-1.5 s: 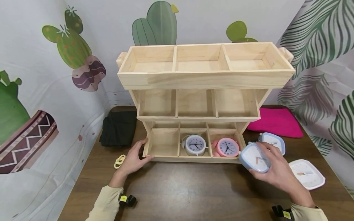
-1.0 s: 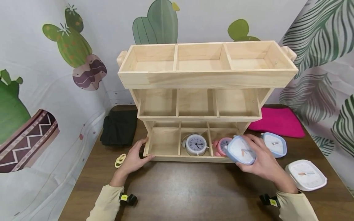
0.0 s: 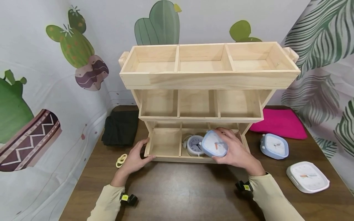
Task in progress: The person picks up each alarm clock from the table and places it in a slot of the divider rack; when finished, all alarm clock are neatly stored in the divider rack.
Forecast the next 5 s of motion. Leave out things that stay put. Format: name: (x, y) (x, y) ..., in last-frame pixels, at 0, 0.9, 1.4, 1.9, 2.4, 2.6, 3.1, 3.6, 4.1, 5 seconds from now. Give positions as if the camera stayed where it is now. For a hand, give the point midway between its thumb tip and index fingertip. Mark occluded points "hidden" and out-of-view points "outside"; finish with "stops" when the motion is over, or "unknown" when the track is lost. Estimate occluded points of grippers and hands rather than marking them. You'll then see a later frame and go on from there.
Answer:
blue square alarm clock: (215, 144) (192, 141) (179, 140) (169, 140) (164, 141) stops
right hand: (214, 145) (191, 142) (179, 141) (168, 141) (163, 142) stops

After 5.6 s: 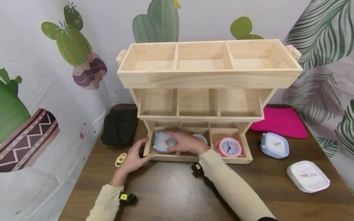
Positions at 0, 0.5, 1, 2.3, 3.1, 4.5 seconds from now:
right hand: (165, 142) (173, 142) (184, 143) (220, 143) (244, 140) (275, 135)

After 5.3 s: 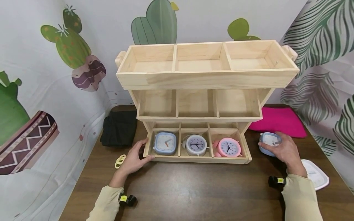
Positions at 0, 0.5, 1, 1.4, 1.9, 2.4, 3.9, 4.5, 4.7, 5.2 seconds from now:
blue square alarm clock: (271, 144) (271, 144) (271, 145) (270, 145) (272, 144) (274, 141) (267, 123) (250, 111) (246, 108) (243, 106)
right hand: (270, 138) (269, 137) (270, 138) (270, 139) (271, 138) (274, 135) (262, 116) (245, 103) (242, 100) (239, 98)

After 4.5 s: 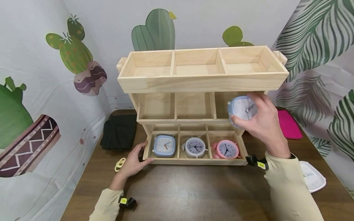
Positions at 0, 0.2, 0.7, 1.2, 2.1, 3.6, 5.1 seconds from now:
blue square alarm clock: (243, 111) (240, 108) (237, 107) (233, 103) (229, 102) (230, 104) (233, 106)
right hand: (240, 105) (237, 102) (234, 100) (231, 96) (226, 97) (225, 98) (264, 124)

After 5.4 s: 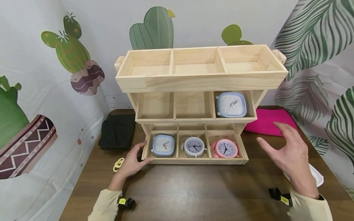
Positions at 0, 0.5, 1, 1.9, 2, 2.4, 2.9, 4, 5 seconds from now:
white square alarm clock: (314, 176) (314, 176) (314, 176) (314, 176) (302, 175) (301, 174) (300, 173) (297, 171) (293, 170)
right hand: (269, 131) (279, 140) (285, 149) (300, 164) (301, 164) (302, 166) (302, 167) (300, 169) (296, 168)

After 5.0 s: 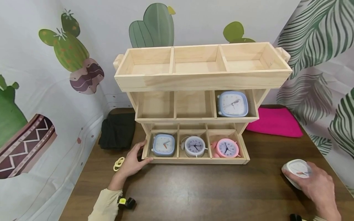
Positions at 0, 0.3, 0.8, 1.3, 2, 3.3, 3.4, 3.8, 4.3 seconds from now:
white square alarm clock: (297, 173) (295, 172) (293, 171) (288, 164) (282, 157) (268, 149) (267, 148) (260, 146) (249, 142)
right hand: (299, 169) (296, 168) (294, 166) (288, 160) (280, 153) (264, 147) (262, 148) (255, 146) (244, 142)

